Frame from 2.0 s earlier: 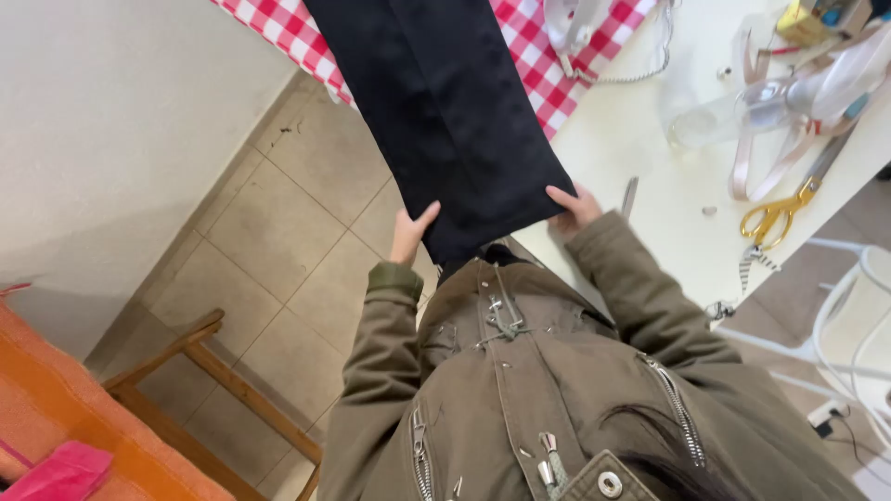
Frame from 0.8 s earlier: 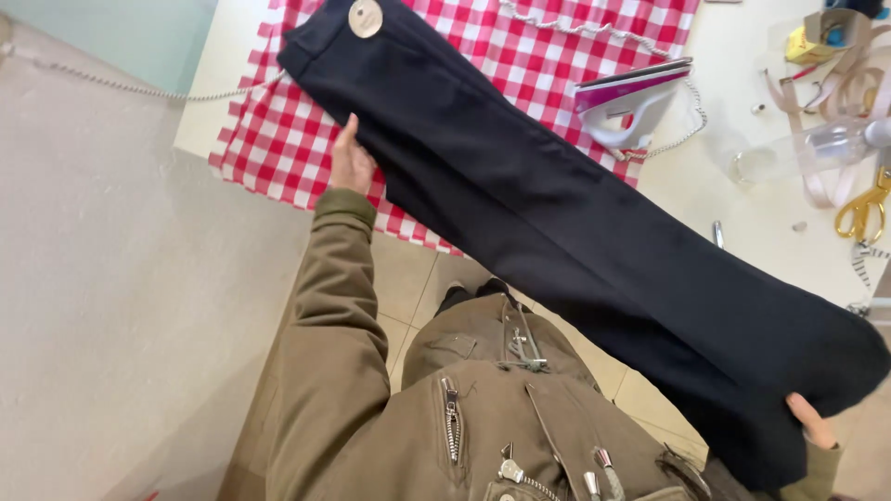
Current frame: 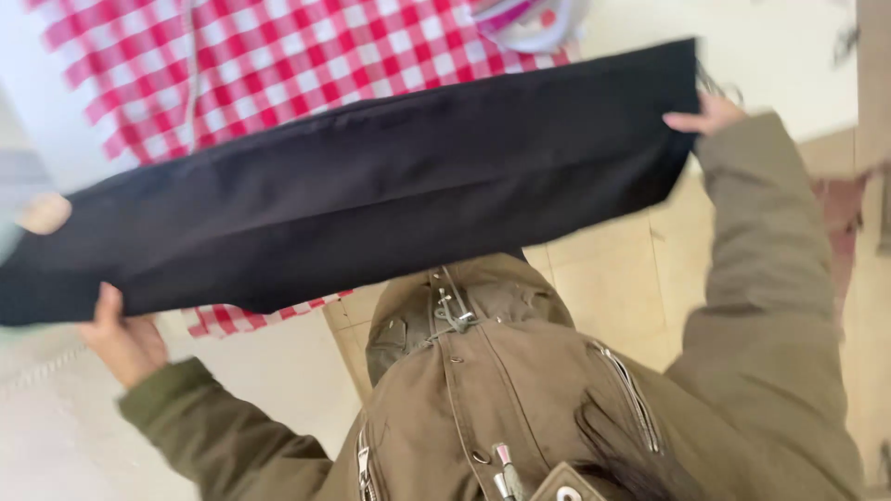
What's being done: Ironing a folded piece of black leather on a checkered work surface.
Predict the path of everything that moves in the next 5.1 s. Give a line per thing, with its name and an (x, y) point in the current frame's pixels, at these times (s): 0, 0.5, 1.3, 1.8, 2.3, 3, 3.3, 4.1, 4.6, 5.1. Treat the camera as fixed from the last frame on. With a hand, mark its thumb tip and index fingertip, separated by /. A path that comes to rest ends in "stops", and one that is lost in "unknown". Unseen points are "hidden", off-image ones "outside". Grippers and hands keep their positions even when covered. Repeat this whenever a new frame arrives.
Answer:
black trousers: (362, 195) (432, 197) (425, 224) (451, 249) (491, 227) (509, 209) (490, 238) (418, 246) (409, 263) (350, 282)
white and purple iron: (529, 19) (572, 36) (434, 71) stops
left hand: (114, 288)/(91, 274) (397, 202)/(353, 158) (444, 169)/(435, 133) (576, 180)/(568, 165) (602, 114)/(589, 98) (552, 127)/(565, 99) (630, 155)/(662, 138) (499, 211)/(463, 177) (82, 395)/(83, 378) outside
right hand: (667, 122)/(669, 75) (587, 64)/(617, 13) (670, 182)/(681, 170) (573, 285)/(572, 268) (626, 221)/(644, 217) (567, 248)/(578, 233) (642, 245)/(664, 237) (602, 219)/(607, 209) (607, 198)/(603, 187) (673, 189)/(666, 179)

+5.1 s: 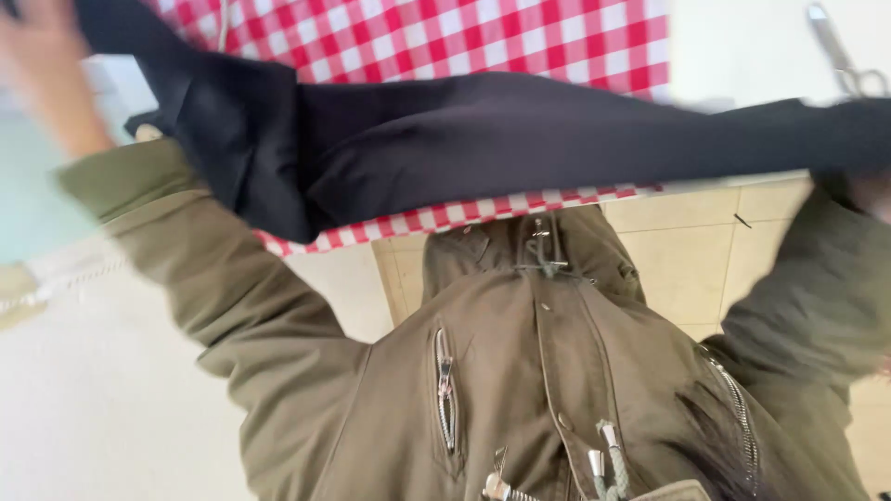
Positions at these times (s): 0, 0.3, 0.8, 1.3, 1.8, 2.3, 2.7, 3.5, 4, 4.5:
black trousers: (418, 139) (429, 146) (433, 167) (464, 160) (489, 200) (481, 176) (419, 107) (405, 134) (390, 159) (395, 176)
silver scissors: (840, 61) (840, 61) (840, 61) (840, 61) (840, 61) (840, 61) (840, 61) (840, 61) (738, 113) (754, 104)
left hand: (99, 8)/outside (353, 133)/(355, 108) (529, 127)/(527, 112) (651, 80)/(669, 57) (657, 207)/(681, 190) (693, 66)/(690, 73) (696, 68)/(724, 67) (664, 126)/(719, 83) (615, 296)/(640, 277) (622, 224)/(637, 190)
right hand: (828, 135)/(824, 122) (763, 216)/(764, 206) (645, 232)/(650, 215) (672, 233)/(677, 227) (661, 241)/(661, 237) (673, 262)/(688, 261) (676, 226)/(685, 228) (674, 224)/(690, 219) (736, 140)/(754, 119) (668, 185)/(695, 162)

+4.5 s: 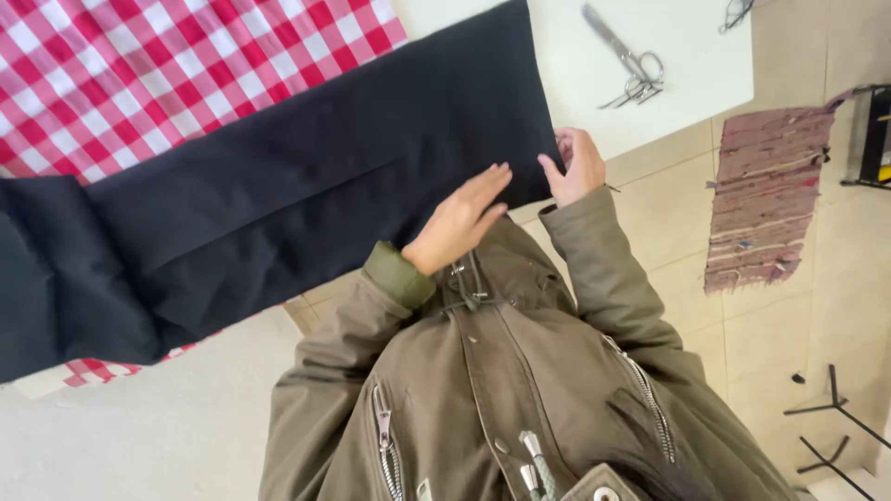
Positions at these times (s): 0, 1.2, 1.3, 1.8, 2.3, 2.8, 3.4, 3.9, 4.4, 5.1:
black trousers: (251, 209) (270, 220) (277, 221) (282, 221) (269, 216) (239, 203) (239, 203) (180, 152) (177, 192) (94, 171)
left hand: (500, 206)/(504, 171) (446, 150)/(434, 148) (447, 149)/(435, 148) (447, 148)/(435, 146) (479, 162)/(450, 128) (510, 220)/(499, 166) (319, 240)/(322, 214) outside outside (211, 111)/(196, 75)
right hand: (535, 156)/(552, 129) (516, 108)/(473, 98) (524, 126)/(480, 122) (537, 139)/(486, 139) (541, 107)/(513, 59) (440, 82)/(408, 28) (440, 121)/(417, 59) (220, 211)/(189, 162) (247, 236)/(237, 195) (335, 88)/(331, 63)

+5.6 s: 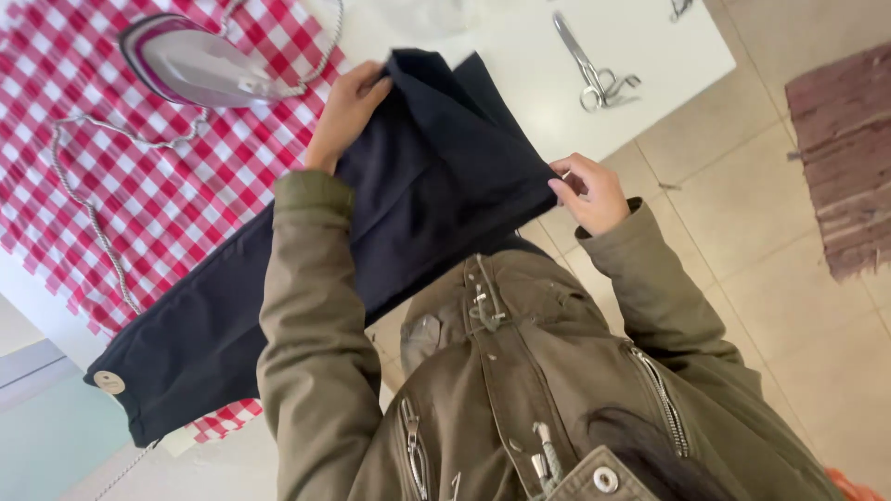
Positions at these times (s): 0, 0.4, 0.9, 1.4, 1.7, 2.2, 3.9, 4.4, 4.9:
black trousers: (355, 230) (293, 256) (393, 241) (316, 242) (334, 272) (344, 254) outside outside outside
left hand: (395, 79)/(400, 71) (453, 73)/(447, 64) (478, 88)/(484, 74) (468, 82)/(483, 53) (511, 164)/(489, 119) (316, 380)/(280, 391) outside unknown
right hand: (544, 181)/(549, 168) (545, 192)/(555, 187) (562, 200)/(558, 200) (559, 201)/(570, 200) (544, 194)/(546, 197) (550, 169)/(565, 155) unknown

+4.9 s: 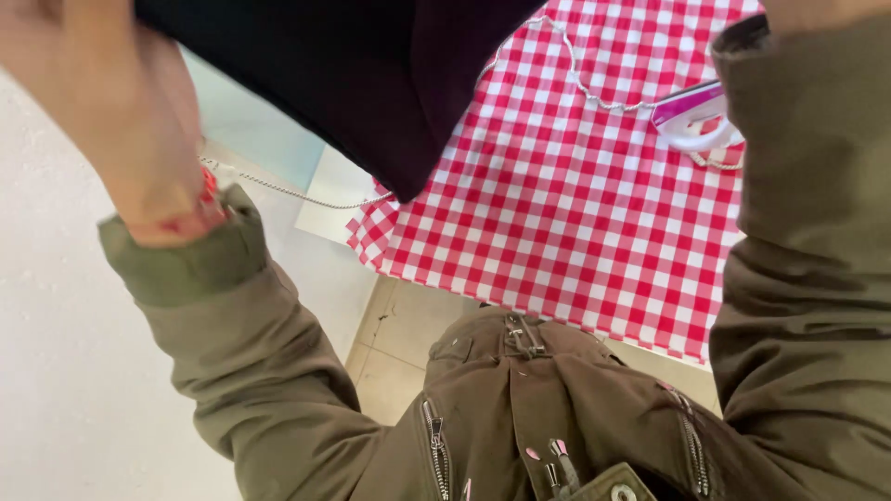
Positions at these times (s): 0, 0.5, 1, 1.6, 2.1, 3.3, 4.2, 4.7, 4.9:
black trousers: (376, 63) (525, 242) (595, 275) (569, 271) (568, 272) (565, 300) (582, 306) (591, 323) (591, 323)
right hand: outside (682, 254)/(680, 243) (785, 283)/(783, 257) (550, 214)/(558, 191) (543, 204)/(547, 194) (515, 236)/(496, 224) (533, 238)/(519, 229) (506, 279)/(492, 251) (516, 250)/(506, 222)

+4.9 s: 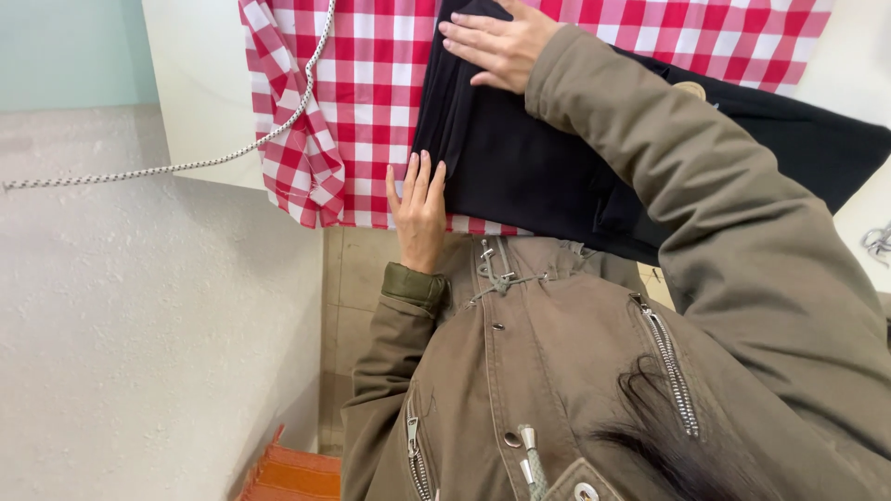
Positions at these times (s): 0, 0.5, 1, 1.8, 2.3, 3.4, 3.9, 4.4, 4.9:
black trousers: (592, 174) (592, 174) (592, 174) (627, 152) (635, 166) (632, 135) (627, 144) (672, 158) (628, 159)
left hand: (438, 183)/(439, 162) (430, 187)/(427, 172) (410, 179)/(389, 157) (428, 149)/(413, 128) (477, 161)/(464, 104) (675, 79)/(725, 36) (683, 84)/(712, 47) (720, 68)/(749, 38) (679, 99)/(723, 54)
right hand: (473, 82)/(447, 42) (447, 62)/(419, 29) (477, 95)/(450, 49) (702, 115)/(736, 73) (586, 212)/(637, 160) (656, 209)/(653, 198) (618, 217)/(639, 205) (625, 243)/(649, 237) (604, 252)/(612, 248)

